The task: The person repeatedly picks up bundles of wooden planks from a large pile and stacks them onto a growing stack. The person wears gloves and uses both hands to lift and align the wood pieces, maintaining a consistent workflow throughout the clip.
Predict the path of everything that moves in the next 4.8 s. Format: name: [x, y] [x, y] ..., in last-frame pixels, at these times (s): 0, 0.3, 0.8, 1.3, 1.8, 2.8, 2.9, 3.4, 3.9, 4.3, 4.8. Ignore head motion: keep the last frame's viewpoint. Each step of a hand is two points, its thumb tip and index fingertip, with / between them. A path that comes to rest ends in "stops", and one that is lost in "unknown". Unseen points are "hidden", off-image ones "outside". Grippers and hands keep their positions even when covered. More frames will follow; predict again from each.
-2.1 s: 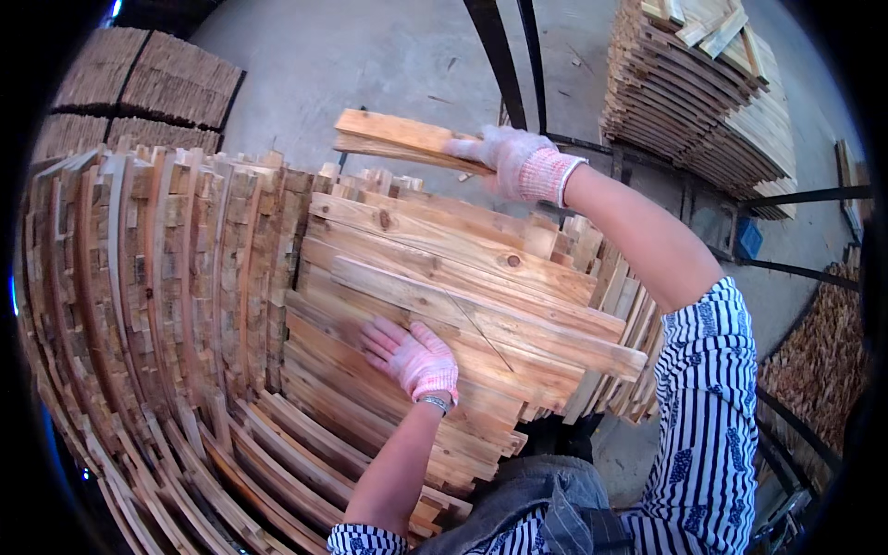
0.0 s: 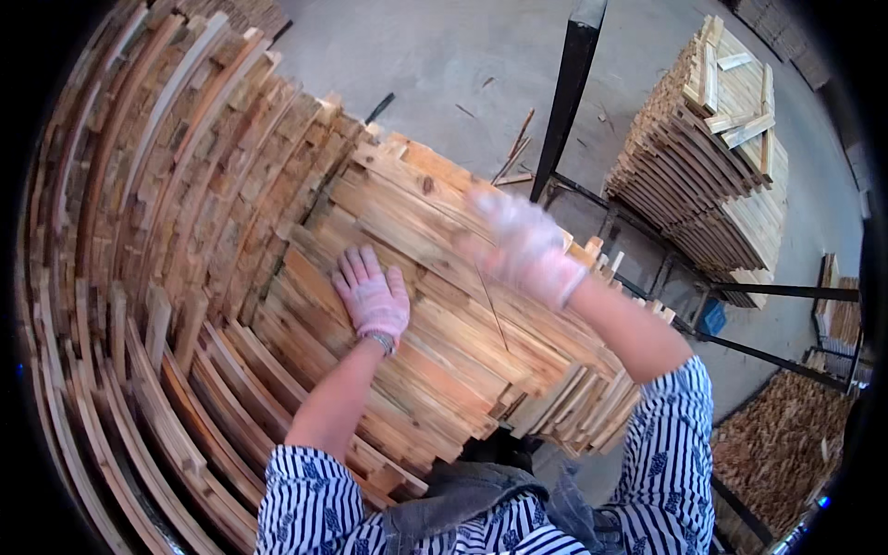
wide knotty wooden planks: [465, 243] [470, 239] [465, 205] [511, 221] [511, 221] [511, 221] [511, 221] [511, 221] hidden hidden hidden
small bundle of wooden planks: hidden hidden hidden [586, 367] [550, 327] [546, 342] [545, 342] [560, 355] [503, 305] [460, 238] [471, 248]
left hand: [395, 271]/[364, 249] [393, 262]/[363, 241] [395, 268]/[363, 246] [381, 251]/[351, 229] [353, 239]/[328, 219] [378, 252]/[350, 232] [375, 256]/[347, 238] [372, 254]/[345, 234] [392, 255]/[361, 236] [398, 267]/[367, 242] [405, 261]/[373, 239]
right hand: [478, 243]/[479, 208] [504, 282]/[485, 255] [471, 198]/[469, 190] [675, 330]/[682, 324] [524, 348]/[560, 353] [533, 345]/[560, 354] [531, 347]/[557, 353] [544, 368]/[563, 365] [493, 345]/[515, 279] [459, 236]/[456, 204] [446, 188]/[459, 158]

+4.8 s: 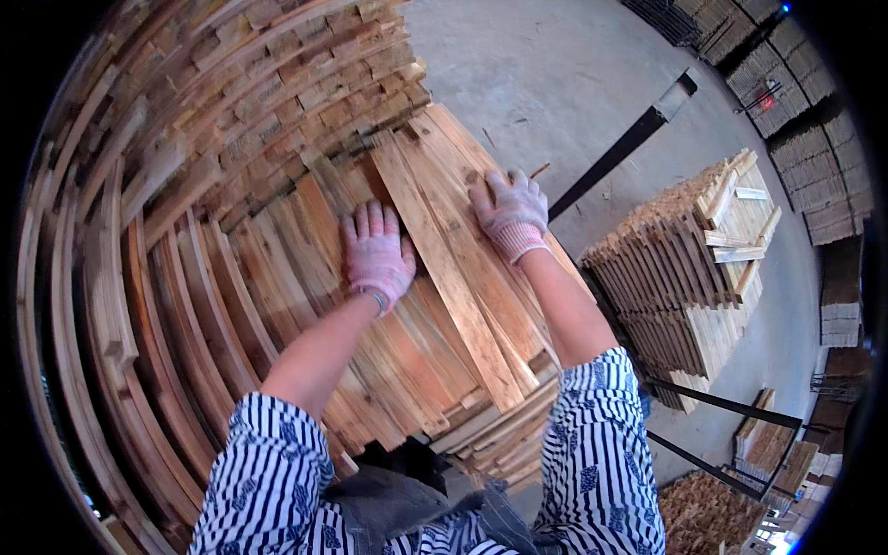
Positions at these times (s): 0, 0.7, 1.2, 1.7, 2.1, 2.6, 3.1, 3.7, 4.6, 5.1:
small bundle of wooden planks: [472, 250] [487, 223] stops
narrow wooden spacer slat: hidden [535, 371] [526, 422] [495, 378] [504, 400] [439, 257] [389, 289] [370, 218] [338, 179] [346, 168]
left hand: [404, 239]/[384, 206] [405, 229]/[395, 210] [420, 523]/[435, 508] [319, 485]/[327, 477] [321, 463]/[326, 459] [331, 447]/[329, 434] [330, 470]/[336, 466] [315, 453]/[315, 444] [294, 416]/[290, 410] [277, 406]/[273, 399]
right hand: [476, 187]/[495, 167] [515, 384]/[556, 338] [531, 395]/[551, 386] [488, 377]/[510, 366] [500, 396]/[546, 386] [378, 330]/[431, 277] [421, 323]/[430, 280] [374, 223]/[366, 207] [336, 172]/[338, 168] [335, 168]/[331, 163]

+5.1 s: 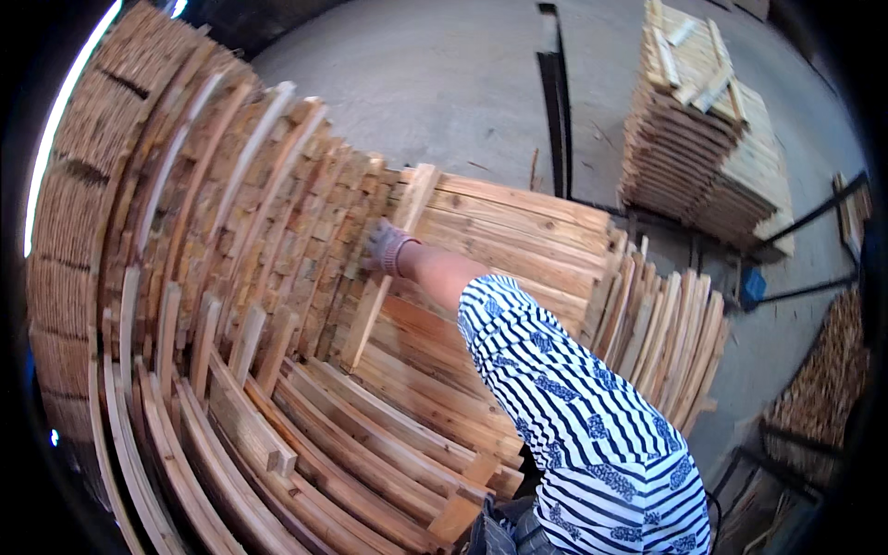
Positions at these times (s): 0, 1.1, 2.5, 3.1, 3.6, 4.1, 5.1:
knotty wooden spacer slat: hidden [694, 360] [640, 402] [481, 308] [462, 322] [555, 363] [552, 319]
plain wooden slat: hidden hidden [632, 381] [437, 377] [445, 462] [643, 495] [543, 475]
left hand: [438, 467]/[433, 465] [528, 494]/[511, 496] [639, 404]/[630, 392] [531, 436]/[464, 372] [473, 447]/[418, 414] [626, 533]/[615, 485] [573, 492]/[548, 451]
right hand: [379, 266]/[374, 264] [688, 379]/[700, 382] [617, 458]/[647, 410] [516, 421]/[526, 333] [543, 370]/[509, 321] [577, 328]/[567, 326] [531, 331]/[520, 322]

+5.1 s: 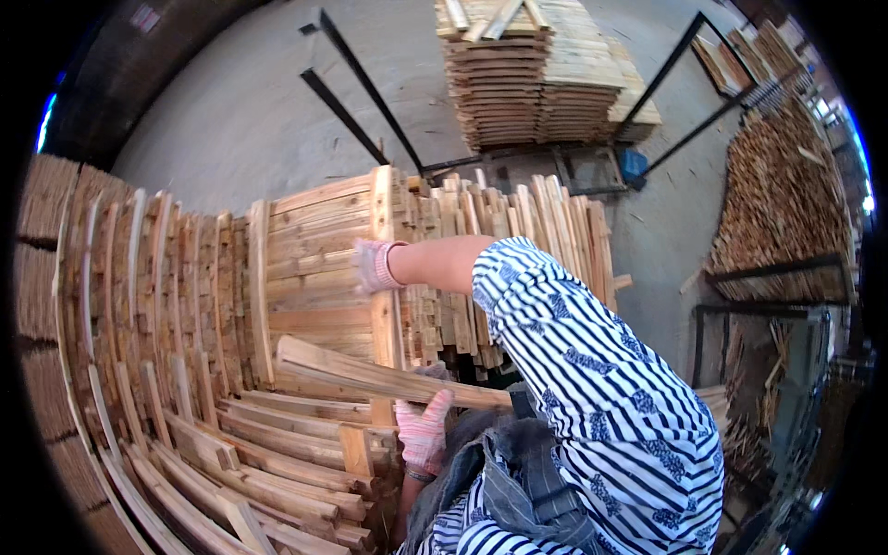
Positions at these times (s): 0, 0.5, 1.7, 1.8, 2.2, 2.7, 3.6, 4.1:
plain wooden slat: [395, 382] [481, 309] [517, 269] [521, 269] [521, 265] [521, 265] hidden hidden
large bundle of wooden planks: [562, 229] [562, 229] [575, 260] [579, 265] [580, 261] [569, 259] [555, 260] [543, 266]
left hand: [445, 392]/[413, 368] [493, 324]/[478, 316] [526, 280]/[506, 269] [529, 280]/[511, 267] [553, 322]/[542, 306] [562, 293]/[551, 288] [530, 281]/[526, 282] [514, 308]/[515, 314]
right hand: [373, 287]/[365, 284] [519, 364]/[518, 345] [576, 263]/[587, 263] [586, 260]/[588, 260] [594, 252]/[579, 262] [576, 249]/[567, 254] [557, 257]/[565, 257] [539, 291]/[546, 275]

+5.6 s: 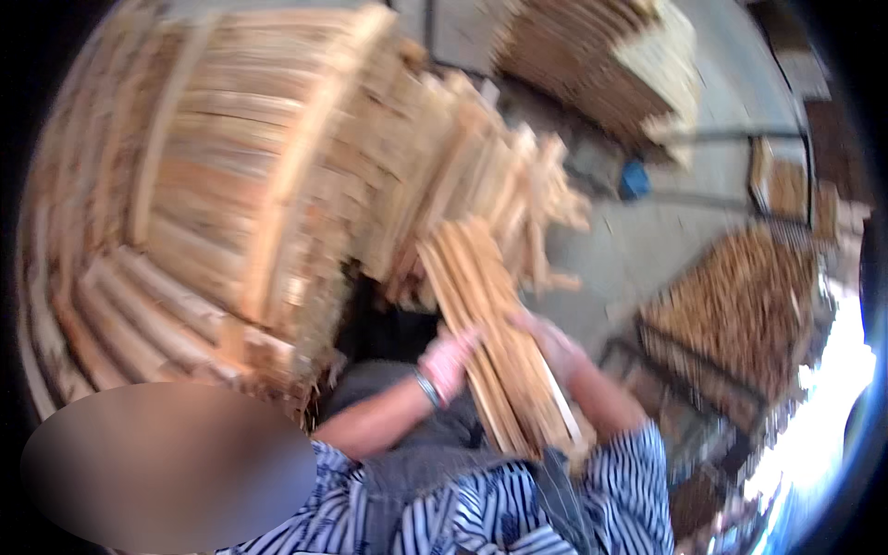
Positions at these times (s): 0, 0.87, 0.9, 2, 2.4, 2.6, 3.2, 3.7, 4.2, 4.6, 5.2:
large bundle of wooden planks: [499, 347] [222, 125] [229, 113] [253, 148] stops
thin tan wooden plank: hidden hidden hidden [190, 244] [168, 268] [178, 275] [171, 266] [157, 288] [141, 297] stops
reddish-brown wooden plank: hidden hidden hidden hidden hidden hidden hidden [232, 193] [212, 152] [205, 201] [169, 274]
pale wooden plank: hidden hidden hidden [281, 71] [281, 71] [281, 71] [281, 71] [281, 71] [281, 71] [281, 71] [236, 83]
left hand: [482, 325]/[482, 322] [238, 152]/[236, 153] [239, 153]/[241, 154] [341, 363]/[326, 325] [306, 383]/[297, 351] [308, 386]/[300, 349] [311, 395]/[293, 352] [321, 393]/[316, 358] [327, 384]/[324, 350] stops
right hand: [517, 317]/[498, 316] [222, 100]/[214, 39] [239, 100]/[229, 42] [216, 228]/[194, 209] [199, 258]/[182, 224] [217, 265]/[196, 225] [201, 237]/[196, 194] [176, 272]/[166, 234] [229, 158]/[210, 141] [195, 190]/[190, 157] [203, 106]/[225, 53]

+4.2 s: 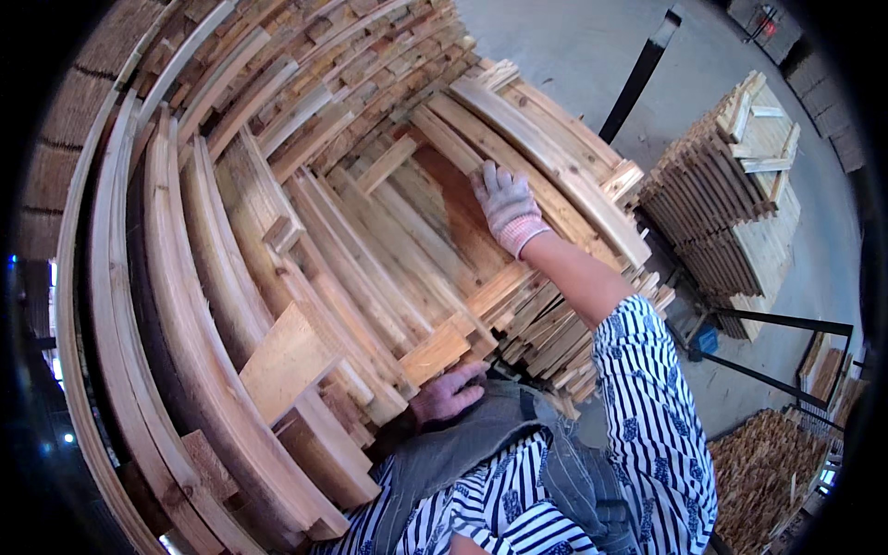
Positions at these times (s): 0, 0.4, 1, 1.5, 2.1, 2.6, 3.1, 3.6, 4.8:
reddish-brown wooden plank: [486, 187] [474, 222] [425, 254] stops
pale wooden plank: [558, 160] [558, 160] [532, 155] [511, 165] [459, 200] [438, 232] stops
whitish wooden plank: hidden hidden hidden hidden [484, 138] [484, 138] [531, 160] [473, 191] [450, 227]
right hand: [492, 200]/[479, 175] [456, 204]/[454, 173] [502, 153]/[525, 121] [483, 166]/[497, 158] [433, 188]/[450, 188] [413, 231]/[428, 187] [525, 170]/[528, 127] [449, 192]/[465, 145] [438, 218]/[435, 187]

